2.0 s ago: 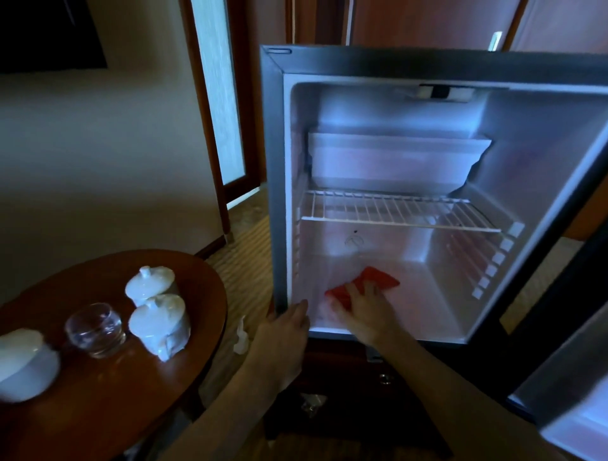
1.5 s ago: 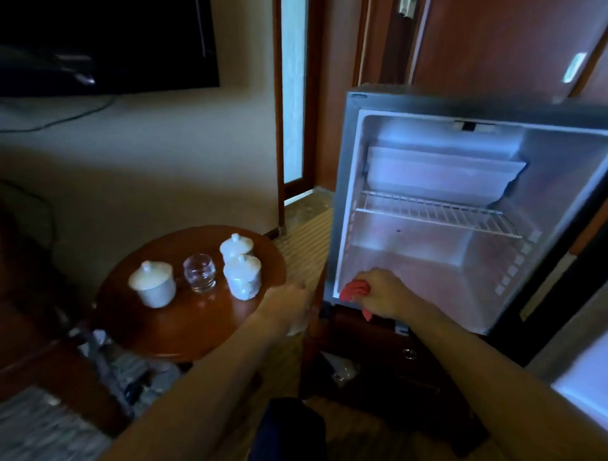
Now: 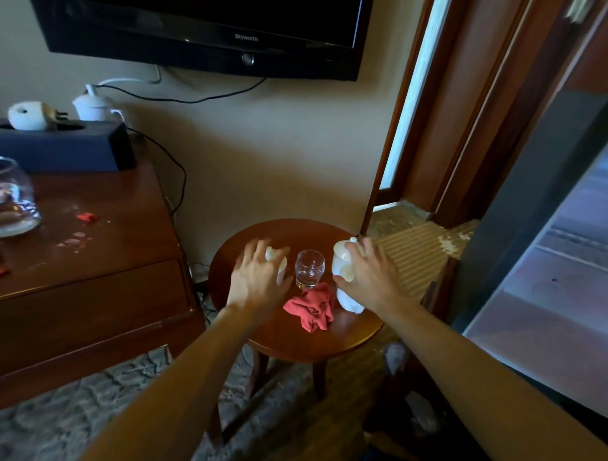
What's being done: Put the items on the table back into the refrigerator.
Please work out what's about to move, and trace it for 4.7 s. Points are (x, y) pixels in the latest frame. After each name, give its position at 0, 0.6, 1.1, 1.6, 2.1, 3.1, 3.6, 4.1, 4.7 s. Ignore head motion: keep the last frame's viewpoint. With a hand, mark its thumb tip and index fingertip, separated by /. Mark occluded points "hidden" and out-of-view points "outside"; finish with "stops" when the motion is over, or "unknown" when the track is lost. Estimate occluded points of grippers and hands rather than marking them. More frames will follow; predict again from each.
white lidded teacup: (274, 266) (277, 270) (487, 328) (586, 336) (573, 305) (565, 309) stops
white lidded teacup: (350, 288) (355, 291) (537, 343) outside outside outside stops
white lidded teacup: (343, 254) (343, 254) (343, 254) (343, 254) (343, 254) (343, 254) (343, 254) (346, 261) (386, 289)
clear drinking glass: (310, 269) (310, 269) (310, 269) (310, 269) (310, 269) (310, 269) (312, 267) (314, 265) (347, 249)
left hand: (292, 277)/(287, 247) (285, 281)/(286, 255) (527, 351)/(524, 303) (606, 357)/outside (584, 325)/(590, 298) outside/(598, 305) (355, 281)/(331, 229) (327, 280)/(315, 253) (358, 262)/(349, 239)
right hand: (335, 278)/(345, 248) (343, 297)/(348, 270) (539, 362)/(549, 314) outside outside outside (416, 295)/(417, 284) (341, 267)/(353, 230) (382, 304)/(380, 263)

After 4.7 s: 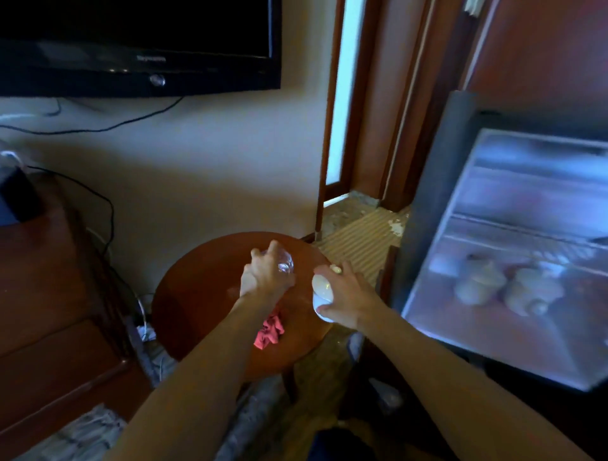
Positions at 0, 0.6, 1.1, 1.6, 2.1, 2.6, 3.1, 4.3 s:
white lidded teacup: (326, 293) (522, 330) (519, 321) (465, 304) (498, 313) (513, 301) (516, 299) outside
clear drinking glass: (281, 263) (509, 322) (448, 283) (449, 264) (453, 265) (449, 263) (452, 267) (598, 325)
left hand: (292, 274)/(282, 253) (518, 342)/(500, 302) (459, 301)/(446, 274) (456, 279)/(448, 271) (451, 271)/(452, 255) (449, 272)/(455, 256) (450, 272)/(456, 252) outside
right hand: (320, 310)/(313, 272) (517, 352)/(517, 303) (510, 335)/(513, 298) (456, 317)/(457, 278) (498, 326)/(492, 293) (512, 310)/(508, 278) (514, 309)/(512, 278) outside

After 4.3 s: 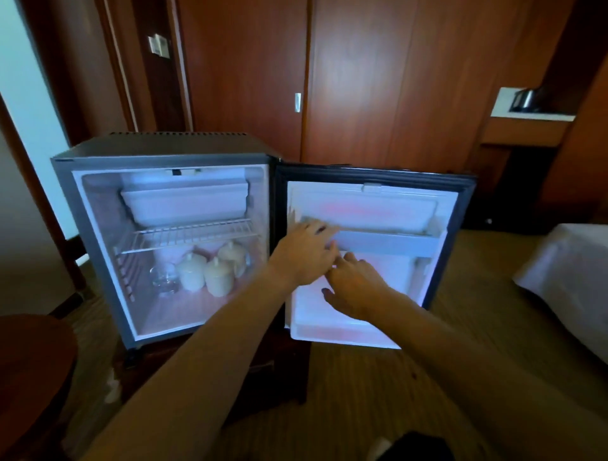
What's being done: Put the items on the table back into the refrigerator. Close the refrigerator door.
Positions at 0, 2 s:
mini refrigerator door: (369, 257) (200, 270)
left hand: (332, 243)/(339, 224) (71, 228)/(63, 181)
right hand: (322, 285)/(322, 261) (142, 254)/(126, 208)

